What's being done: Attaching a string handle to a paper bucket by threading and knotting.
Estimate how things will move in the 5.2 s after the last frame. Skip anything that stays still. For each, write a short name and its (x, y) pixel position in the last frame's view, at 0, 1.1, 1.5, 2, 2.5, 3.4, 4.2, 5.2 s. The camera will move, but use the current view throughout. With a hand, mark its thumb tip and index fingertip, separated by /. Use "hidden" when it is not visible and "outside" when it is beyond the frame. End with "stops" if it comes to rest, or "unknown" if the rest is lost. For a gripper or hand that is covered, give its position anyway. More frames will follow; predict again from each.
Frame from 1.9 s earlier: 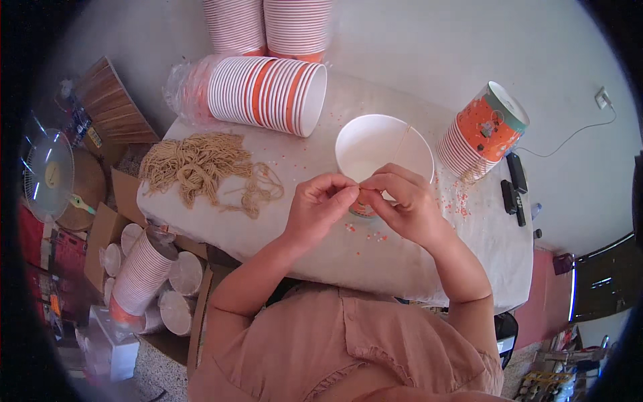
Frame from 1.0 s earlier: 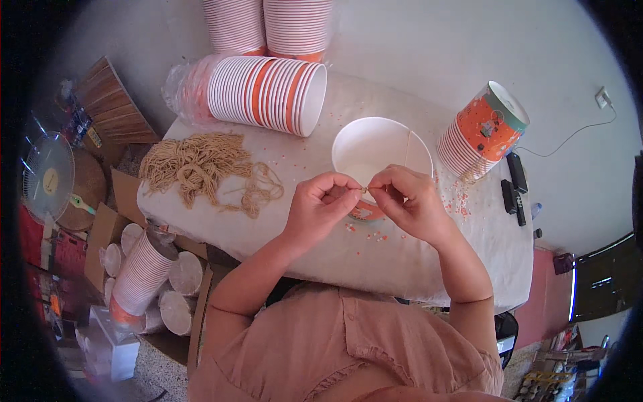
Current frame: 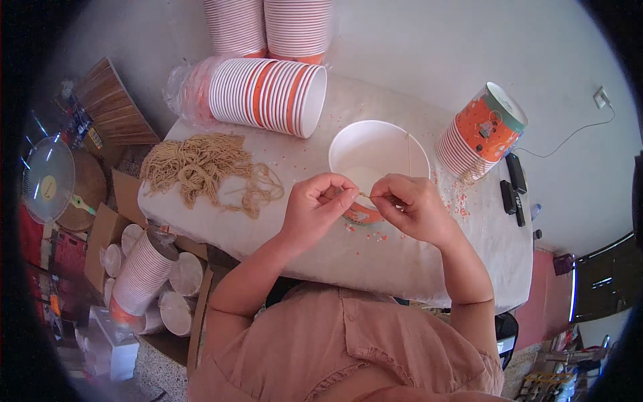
left hand: (353, 191)/(351, 192) (353, 191)/(352, 190) (353, 191)/(352, 191) (355, 193)/(354, 192) (353, 195)/(351, 196) (345, 184)/(343, 185) stops
right hand: (379, 200)/(380, 198) (364, 200)/(366, 194) (365, 200)/(367, 196) (371, 201)/(372, 198) (372, 204)/(373, 202) (381, 199)/(378, 197) (371, 197)/(375, 191) (368, 192)/(370, 191)

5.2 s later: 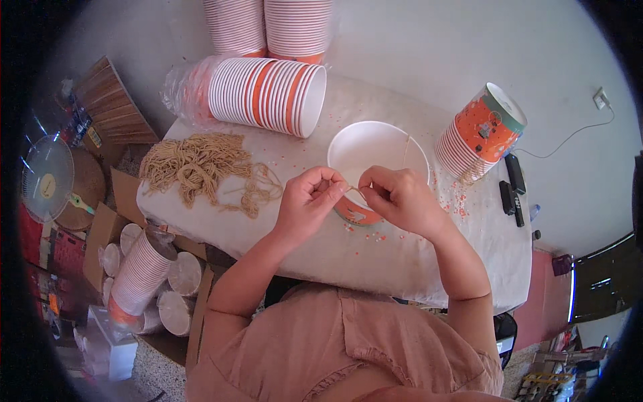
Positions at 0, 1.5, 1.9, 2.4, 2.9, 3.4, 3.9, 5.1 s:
orange paper bucket with white inside: (376, 167) (377, 177) (379, 176) (387, 177) (375, 171) (378, 172) (383, 174) (388, 174)
tan twine string handle: (404, 161) (409, 187) (408, 187) (423, 188) (409, 193) (405, 200) (423, 200) (422, 202)
left hand: (343, 187)/(340, 187) (354, 223)/(360, 224) (349, 215)/(353, 215) (341, 207)/(344, 209) (357, 221)/(357, 225) (332, 190)/(336, 194) (349, 203)/(350, 209) (350, 194)/(352, 199)
right hand: (367, 192)/(370, 191) (382, 248)/(375, 237) (385, 250)/(382, 239) (394, 242)/(389, 234) (381, 240)/(377, 231) (387, 253)/(382, 241) (381, 247)/(374, 237) (384, 249)/(377, 239)

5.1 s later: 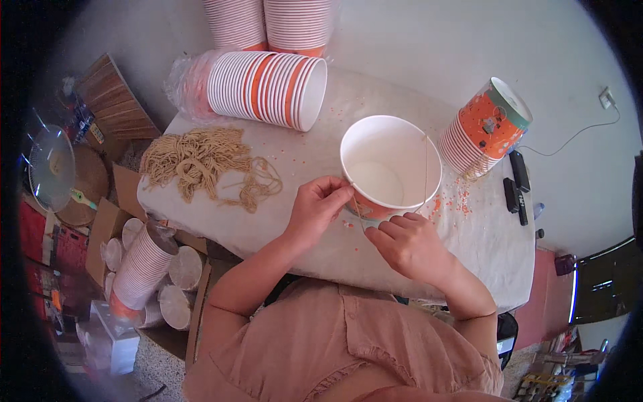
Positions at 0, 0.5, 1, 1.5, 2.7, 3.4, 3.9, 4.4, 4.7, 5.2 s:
orange paper bucket with white inside: (389, 169) (396, 174) (400, 175) (399, 174) (391, 173) (446, 109) (506, 79) (502, 90) (498, 86) (495, 89)
tan twine string handle: (424, 198) (430, 207) (432, 208) (438, 194) (442, 172) hidden hidden hidden hidden hidden
left hand: (350, 189)/(352, 194) (353, 190)/(353, 193) (351, 191)/(351, 191) (331, 164)/(333, 163) (329, 172)/(331, 169) (321, 171)/(323, 168) (319, 170)/(321, 168) (316, 169)/(318, 169) stops
right hand: (383, 245)/(377, 236) (384, 256)/(375, 242) (384, 255)/(379, 245) (406, 243)/(403, 234) (439, 206)/(440, 187) (501, 161)/(504, 158) (560, 106)/(551, 107) (532, 107)/(531, 116) (530, 106)/(528, 111) (525, 111)/(527, 120)

